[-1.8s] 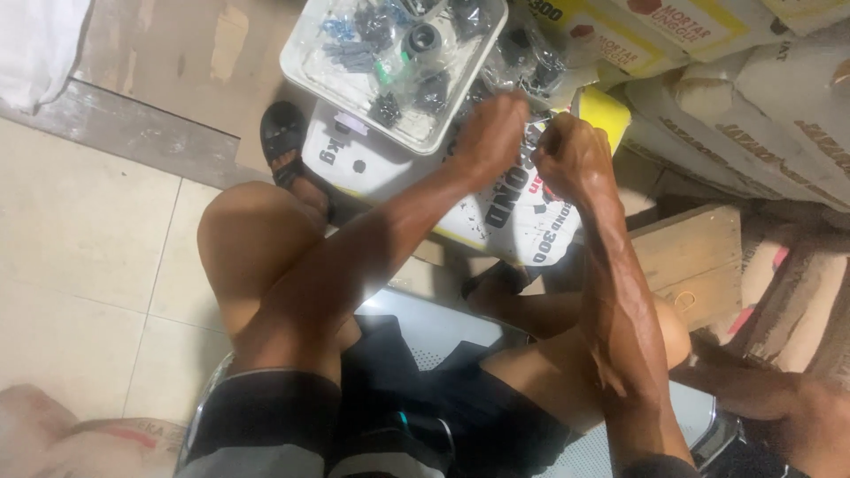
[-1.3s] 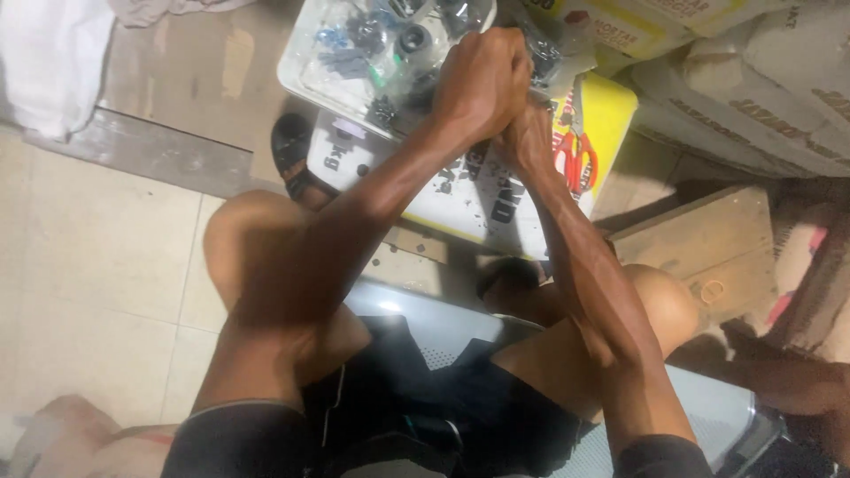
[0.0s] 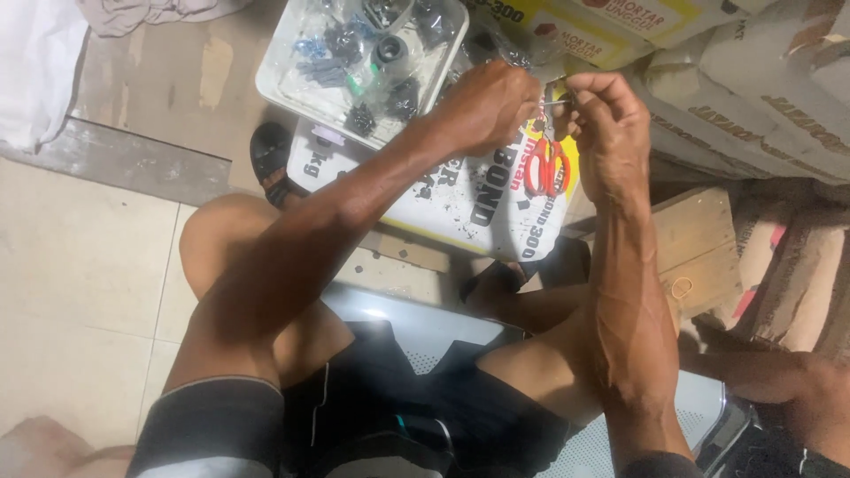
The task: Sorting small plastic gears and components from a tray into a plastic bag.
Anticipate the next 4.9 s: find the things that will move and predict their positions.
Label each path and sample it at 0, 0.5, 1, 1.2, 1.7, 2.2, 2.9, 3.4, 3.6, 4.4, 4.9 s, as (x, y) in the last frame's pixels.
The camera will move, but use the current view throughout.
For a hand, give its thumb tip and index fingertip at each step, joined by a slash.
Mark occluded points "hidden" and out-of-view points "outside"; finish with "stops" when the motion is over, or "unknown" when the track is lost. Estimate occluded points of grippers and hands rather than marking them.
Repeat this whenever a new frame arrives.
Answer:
metal nail with round head: (556, 102) (526, 112) (530, 103) (524, 122) hidden hidden hidden hidden hidden hidden hidden
metal nail with round head: hidden hidden hidden hidden hidden hidden (547, 95) (537, 117) (517, 122) (511, 138) hidden
left hand: (528, 100)/(516, 127) (505, 104)/(510, 127) (510, 81)/(516, 101) (478, 83)/(492, 86) (502, 78)/(503, 90) (495, 83)/(505, 101) (513, 94)/(510, 122) (490, 100)/(502, 128) (497, 103)/(502, 125) (486, 110)/(495, 126) (485, 75)/(495, 95)
right hand: (580, 94)/(575, 86) (531, 115)/(531, 113) (530, 109)/(538, 104) (546, 127)/(541, 131) (495, 130)/(494, 139) (461, 138)/(469, 140) (565, 103)/(561, 98) (548, 125)/(544, 115) (521, 123)/(528, 124) (524, 138)/(522, 140) (497, 128)/(492, 132)

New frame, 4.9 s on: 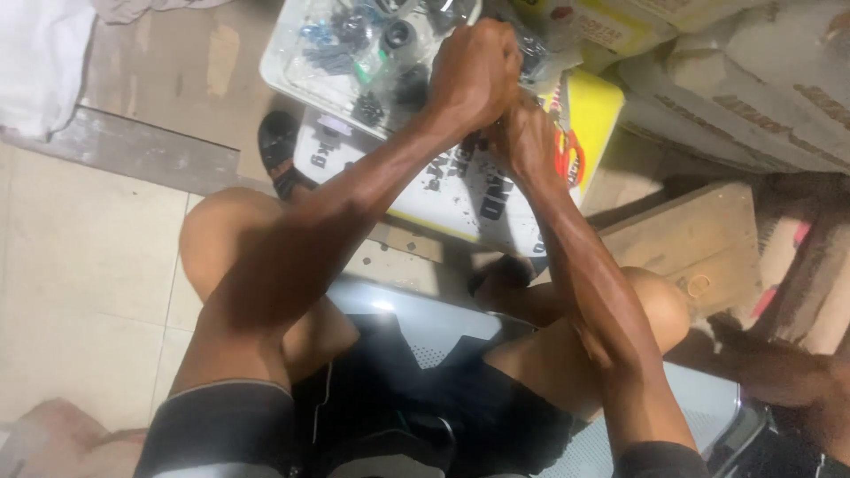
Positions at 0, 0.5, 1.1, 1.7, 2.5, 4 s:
metal nail with round head: hidden hidden (565, 110) (554, 104) (541, 123) hidden
left hand: (499, 63)/(510, 84) (509, 59)/(515, 83) (542, 94)/(549, 116) (529, 87)/(528, 112) (483, 105)/(488, 132) (538, 65)/(543, 89)
right hand: (510, 119)/(504, 123) (497, 127)/(503, 135) (573, 109)/(578, 101) (572, 112)/(562, 102) (551, 122)/(553, 125) (470, 116)/(468, 120)

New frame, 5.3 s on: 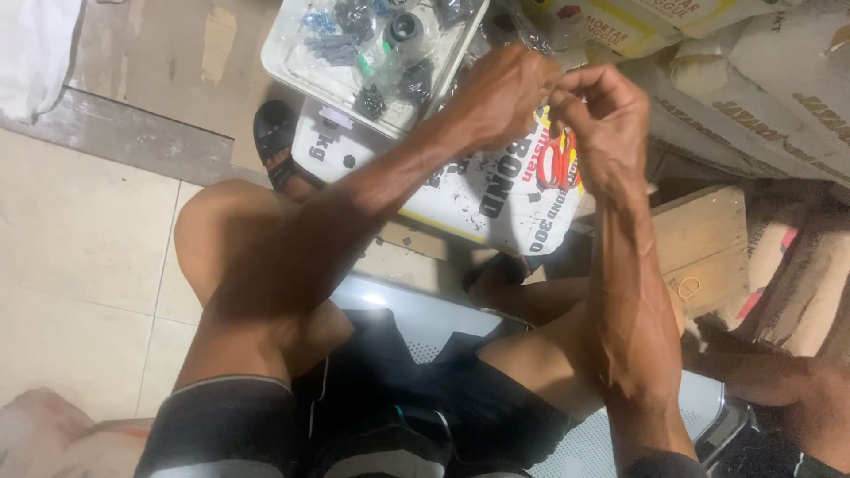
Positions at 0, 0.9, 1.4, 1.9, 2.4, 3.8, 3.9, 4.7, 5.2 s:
metal nail with round head: (550, 90) (533, 113) hidden hidden hidden hidden hidden hidden hidden
metal nail with round head: hidden hidden hidden hidden hidden (555, 112) (555, 116) (533, 97) (533, 102)
left hand: (542, 91)/(542, 106) (479, 93)/(487, 112) (508, 91)/(507, 111) (486, 161)/(480, 160) (488, 134)/(484, 154) (548, 91)/(546, 104) (542, 108)/(546, 119) (532, 106)/(532, 106) (527, 111)/(535, 94)
right hand: (559, 98)/(562, 90) (536, 116)/(541, 113) (503, 119)/(507, 123) (509, 138)/(511, 136) (583, 147)/(586, 145) (564, 118)/(560, 112) (562, 122)/(559, 122) (531, 124)/(531, 139) (537, 114)/(532, 123)

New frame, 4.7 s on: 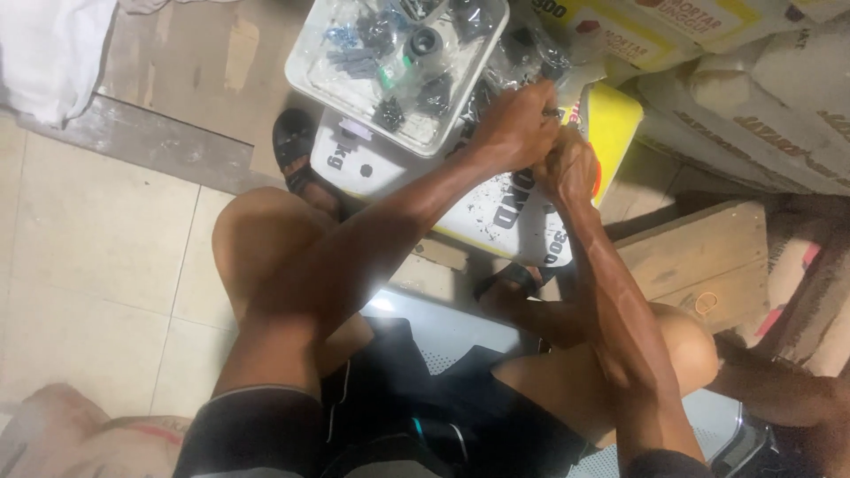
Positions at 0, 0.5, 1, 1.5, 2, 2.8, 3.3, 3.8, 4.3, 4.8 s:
left hand: (552, 122)/(551, 122) (545, 126)/(554, 109) (517, 101)/(524, 106) (530, 102)/(536, 101) (532, 109)/(537, 109) (544, 98)/(547, 101) (549, 100)/(546, 104) (537, 113)/(539, 122) (526, 86)/(529, 90) (516, 98)/(518, 99)
right hand: (548, 137)/(548, 153) (556, 129)/(550, 137) (533, 140)/(527, 147) (571, 127)/(571, 117) (557, 136)/(553, 131) (551, 164)/(549, 170) (544, 131)/(539, 147) (550, 115)/(556, 115) (500, 139)/(499, 162) (550, 143)/(546, 133)

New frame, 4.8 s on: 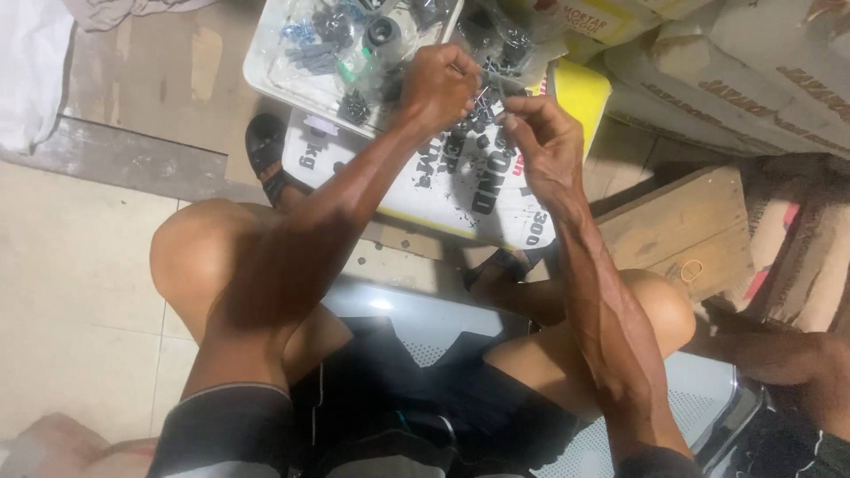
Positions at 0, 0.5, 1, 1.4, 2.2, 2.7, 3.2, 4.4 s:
left hand: (475, 78)/(478, 79) (479, 81)/(485, 83) (489, 79)/(492, 83) (488, 104)/(497, 113) (491, 68)/(491, 78) (466, 143)/(464, 149) (455, 140)/(455, 140) (499, 84)/(501, 79)
right hand: (509, 118)/(505, 109) (502, 111)/(497, 109) (508, 106)/(503, 108) (502, 110)/(509, 93) (501, 123)/(498, 127) (502, 139)/(500, 133) (532, 153)/(529, 149) (518, 114)/(516, 102)

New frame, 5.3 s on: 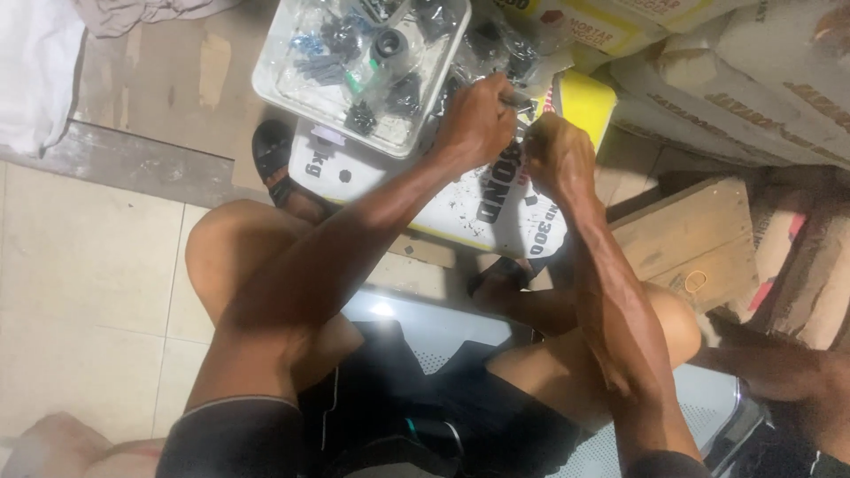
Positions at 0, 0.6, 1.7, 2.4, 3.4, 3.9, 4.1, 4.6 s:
metal nail with round head: hidden hidden (573, 125) (529, 119) (532, 117) hidden hidden hidden
left hand: (510, 110)/(515, 106) (505, 73)/(504, 79) (481, 154)/(489, 147) (505, 103)/(501, 100) (519, 118)/(529, 114) (493, 80)/(498, 82) (497, 76)/(496, 81) (495, 83)/(495, 92)
right hand: (537, 141)/(530, 141) (493, 110)/(491, 111) (582, 126)/(582, 128) (534, 137)/(540, 132) (529, 120)/(548, 103) (503, 134)/(497, 140) (488, 134)/(491, 130) (503, 123)/(491, 125)

